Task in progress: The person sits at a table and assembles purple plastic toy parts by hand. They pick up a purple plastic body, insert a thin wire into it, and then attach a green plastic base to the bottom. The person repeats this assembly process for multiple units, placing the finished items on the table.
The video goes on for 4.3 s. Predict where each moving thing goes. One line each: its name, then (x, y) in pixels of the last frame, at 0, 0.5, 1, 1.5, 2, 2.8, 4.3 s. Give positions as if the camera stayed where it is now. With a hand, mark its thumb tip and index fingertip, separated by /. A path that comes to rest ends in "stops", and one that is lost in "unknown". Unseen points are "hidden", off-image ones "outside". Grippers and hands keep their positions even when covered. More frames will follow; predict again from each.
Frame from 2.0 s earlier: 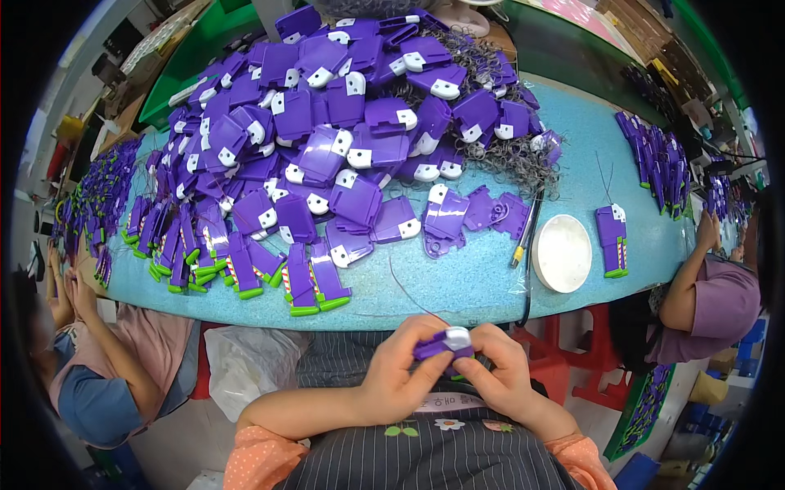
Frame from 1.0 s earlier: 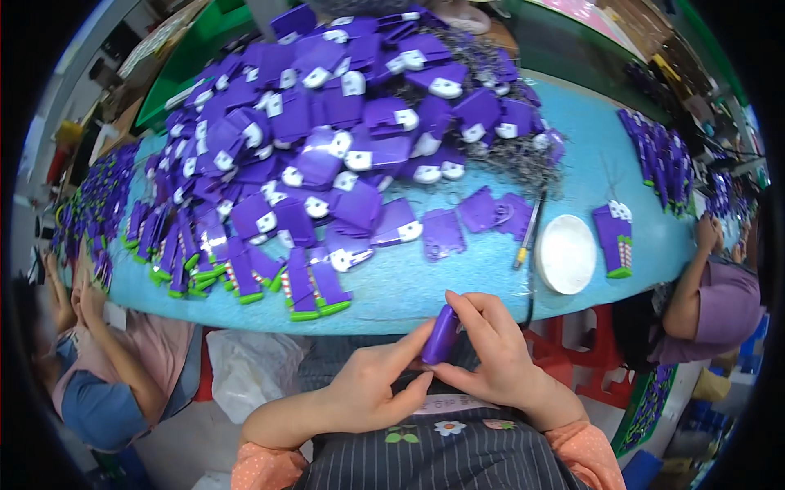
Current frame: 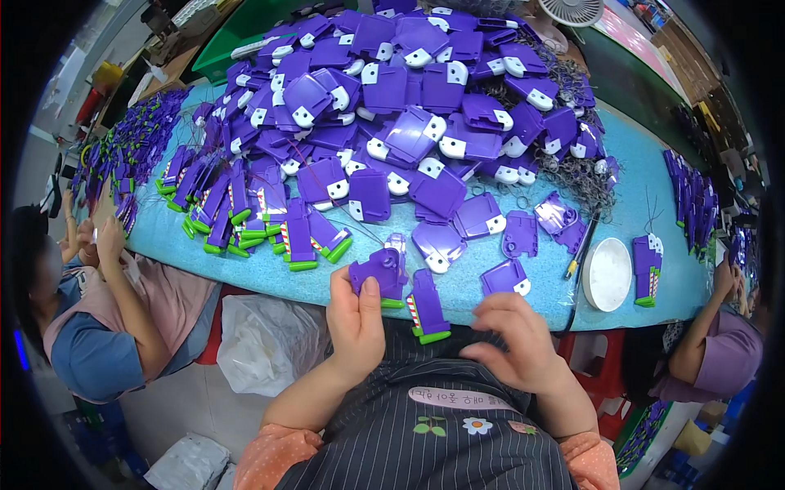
purple housing base half: (377, 274) (380, 280) (437, 300) (453, 304) (462, 326) (480, 348) (454, 320)
striped purple wing tip with green end: (427, 307) (589, 297) (437, 346) (457, 352) (468, 371) hidden (470, 362)
left hand: (370, 280)/(370, 269) (372, 290)/(381, 267) (434, 308)/(438, 284) (451, 316)/(462, 293) (461, 345)/(473, 322) (468, 357)/(482, 326) (456, 340)/(462, 317)
right hand: (461, 355)/(468, 317) (588, 315)/(598, 301) (530, 299)/(515, 274) (500, 315)/(505, 294) (494, 319)/(503, 315) (491, 326)/(499, 323) (476, 324)/(468, 306)

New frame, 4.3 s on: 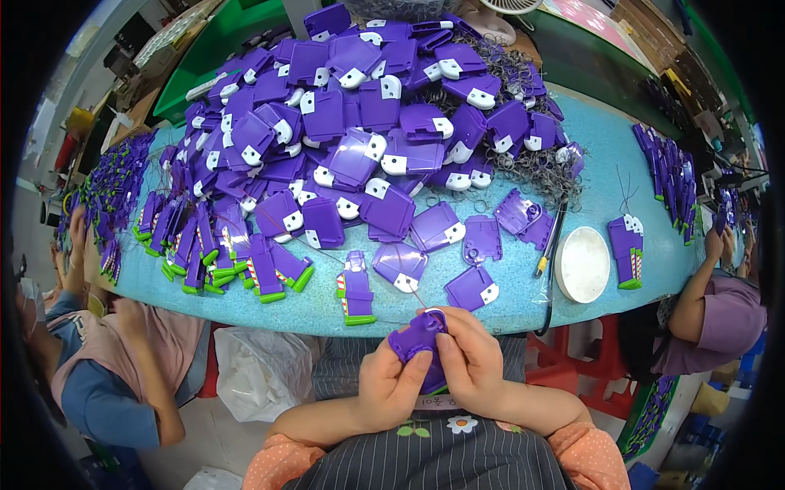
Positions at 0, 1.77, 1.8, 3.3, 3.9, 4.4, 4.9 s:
purple housing base half: (417, 336) (482, 342) (486, 342) (430, 369) (428, 381) (446, 379) (456, 378)
purple cover with white corner: (471, 289) (471, 289) (471, 289) (470, 290) (445, 378) (455, 381) (464, 381)
striped purple wing tip with green end: (434, 376) (478, 392) (480, 392) (432, 413) (438, 421) (441, 414) hidden
small metal torsion spring: hidden (546, 334) (538, 337) (441, 355) hidden hidden hidden
left hand: (423, 354)/(428, 330) (466, 364)/(482, 330) (473, 365)/(489, 330) (428, 390)/(439, 360) (444, 407)/(453, 374) (447, 398)/(448, 375) (459, 389)/(464, 369)
right hand: (440, 337)/(429, 321) (566, 327)/(565, 329) (548, 337)/(547, 337) (477, 285)/(494, 278) (457, 377)/(449, 354) (470, 379)/(475, 361) (473, 390)/(486, 370)

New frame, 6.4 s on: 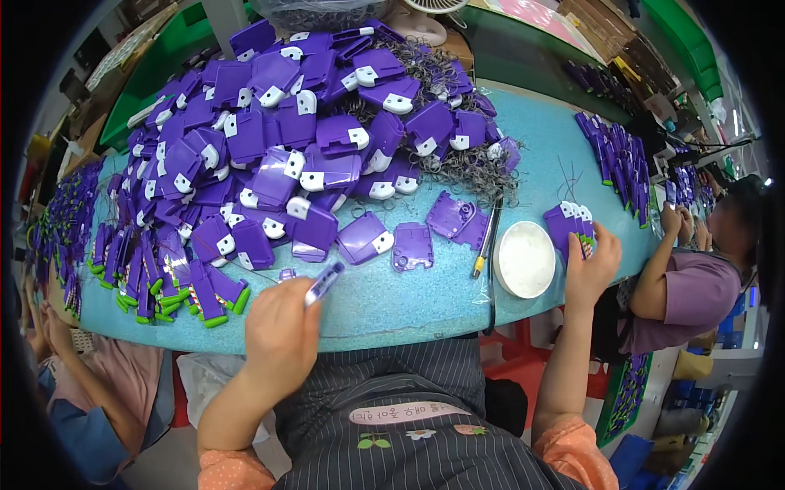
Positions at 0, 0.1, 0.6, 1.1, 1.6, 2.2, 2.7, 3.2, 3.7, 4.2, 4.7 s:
striped purple wing tip with green end: (288, 276) (288, 276) (288, 276) (287, 307) (409, 352) (370, 411) (368, 392) (363, 392) (357, 391) (367, 388) (374, 396)
purple housing base half: (323, 285) (359, 334) (376, 353) (231, 296) (306, 314) (385, 366) (352, 351) (367, 364) (341, 347) (343, 346) (357, 354)
purple cover with white corner: (326, 282) (357, 330) (387, 352) (418, 295) stops
left hand: (324, 310)/(318, 286) (327, 337)/(338, 323) (372, 378)/(373, 334) (227, 292)/(235, 308) (291, 315)/(310, 293) (378, 365)/(394, 356) (359, 372)/(368, 341) (371, 374)/(371, 347) (351, 366)/(353, 338) (355, 367)/(354, 336) (362, 373)/(366, 341)
right hand: (573, 237)/(592, 224) (529, 279)/(558, 243) (391, 374)/(395, 323) (312, 364)/(294, 306) (434, 384)/(431, 357) (376, 289)/(364, 273) (389, 343)/(386, 335) (385, 341)/(389, 337) (373, 353)/(363, 324) (365, 351)/(358, 344) (396, 196)/(410, 194)

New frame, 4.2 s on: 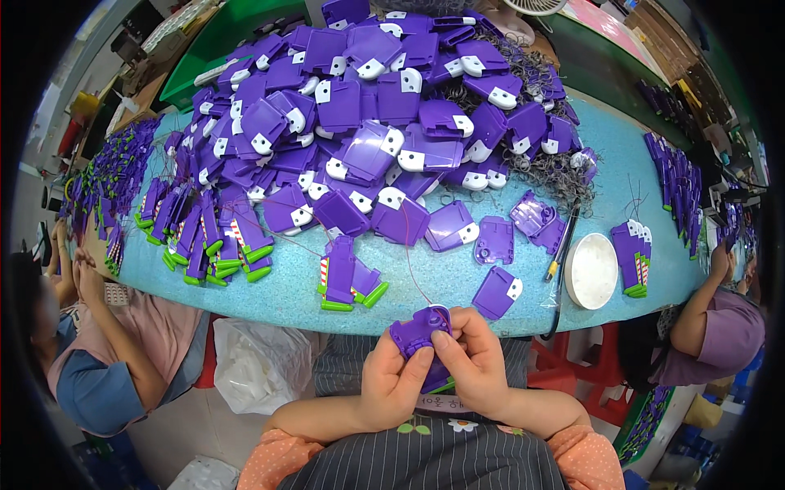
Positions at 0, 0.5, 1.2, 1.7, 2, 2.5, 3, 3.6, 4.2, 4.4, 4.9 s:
striped purple wing tip with green end: (438, 377) (441, 386) (450, 389) (479, 398) (470, 405) (467, 397) (469, 389) (461, 424) (442, 421) (448, 421) (455, 417)
purple housing base half: (421, 332) (436, 345) (457, 347) (489, 350) (496, 372) (481, 352) (482, 352) (489, 397) (450, 369) (444, 378) (458, 378)
purple cover with white corner: (497, 293) (497, 293) (497, 293) (497, 293) (497, 293) (497, 293) (497, 293) (497, 293) (481, 378) (460, 377) (469, 379)
small metal torsion spring: hidden hidden (611, 278) (506, 350) (510, 369) (538, 337) (513, 350) (486, 353) (463, 356) hidden hidden
left hand: (425, 354)/(430, 323) (431, 362)/(440, 329) (447, 368)/(459, 336) (478, 372)/(496, 335) (480, 392)/(495, 370) (472, 372)/(488, 345) (466, 373)/(482, 345) (470, 412)/(486, 395) (446, 401)/(461, 364) (454, 407)/(464, 373) (461, 394)/(464, 376)
right hand: (439, 340)/(433, 332) (484, 190)/(497, 190) (617, 290)/(619, 295) (518, 357)/(519, 351) (526, 369)/(535, 351) (547, 336)/(549, 333) (523, 351)/(522, 347) (513, 387)/(519, 373) (496, 375)/(497, 354) (474, 374)/(468, 354) (484, 374)/(488, 345)

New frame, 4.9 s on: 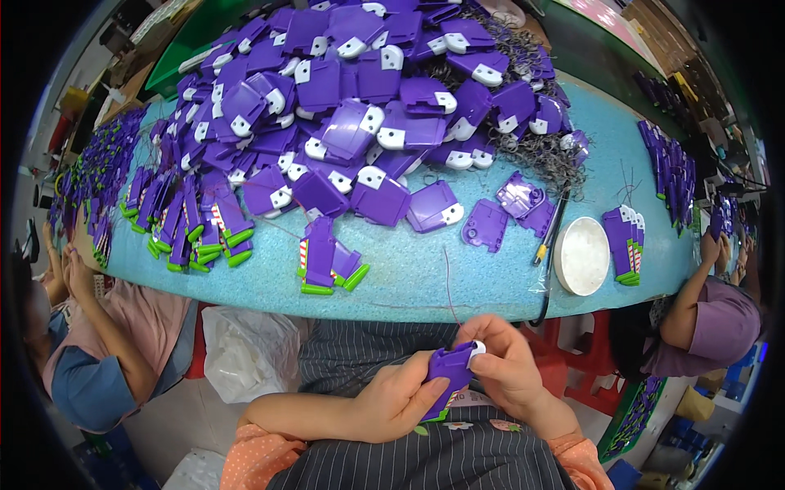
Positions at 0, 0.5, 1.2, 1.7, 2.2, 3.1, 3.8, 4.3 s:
striped purple wing tip with green end: (439, 405) (453, 396) (444, 346) (554, 320) (641, 286) (633, 269) stops
purple housing base half: (442, 365) (447, 367) (410, 321) (460, 359) (662, 251) (638, 236) stops
purple cover with white corner: (454, 366) (456, 371) (416, 315) (464, 352) (669, 248) (642, 233) stops
striped purple wing tip with green end: (318, 257) (318, 257) (318, 257) (318, 257) (318, 257) (318, 257) (409, 293) (392, 353)
purple housing base half: (379, 200) (379, 200) (379, 200) (379, 200) (384, 199) (443, 324) (303, 276) (385, 298)
purple cover with white corner: (379, 195) (379, 195) (379, 195) (379, 195) (383, 194) (465, 343) (488, 271) (488, 271)
left hand: (445, 382)/(449, 363) (447, 385)/(460, 366) (423, 330)/(427, 317) (452, 359)/(451, 337) (386, 232)/(360, 175) (427, 353)/(438, 311) (300, 281)/(314, 263) (380, 304)/(399, 287)
right hand: (469, 361)/(474, 330) (463, 380)/(480, 370) (444, 363)/(443, 355) (453, 360)/(449, 339) (660, 264)/(665, 254) (448, 359)/(478, 299) (428, 337)/(431, 313) (472, 325)/(454, 299)

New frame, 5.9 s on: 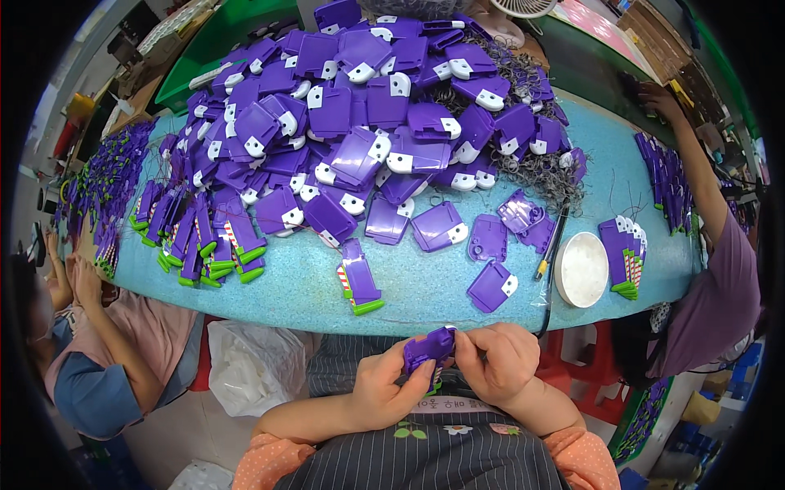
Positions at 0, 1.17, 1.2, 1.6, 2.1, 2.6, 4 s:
striped purple wing tip with green end: (434, 381) hidden hidden (430, 377) (410, 367) (432, 388) (457, 414)
purple housing base half: (428, 349) (435, 350) (431, 349) (412, 332) (395, 333) (418, 343) (460, 387)
left hand: (431, 365)/(434, 337) (430, 357)/(429, 332) (430, 359)/(428, 334) (418, 356)/(422, 323) (399, 355)/(409, 324) (420, 366)/(427, 332) (451, 405)/(471, 382)
right hand: (457, 336)/(469, 339) (444, 350)/(436, 324) (447, 350)/(437, 327) (428, 339)/(421, 333) (445, 198)/(449, 199) (607, 285)/(609, 287) (498, 330)/(506, 309)

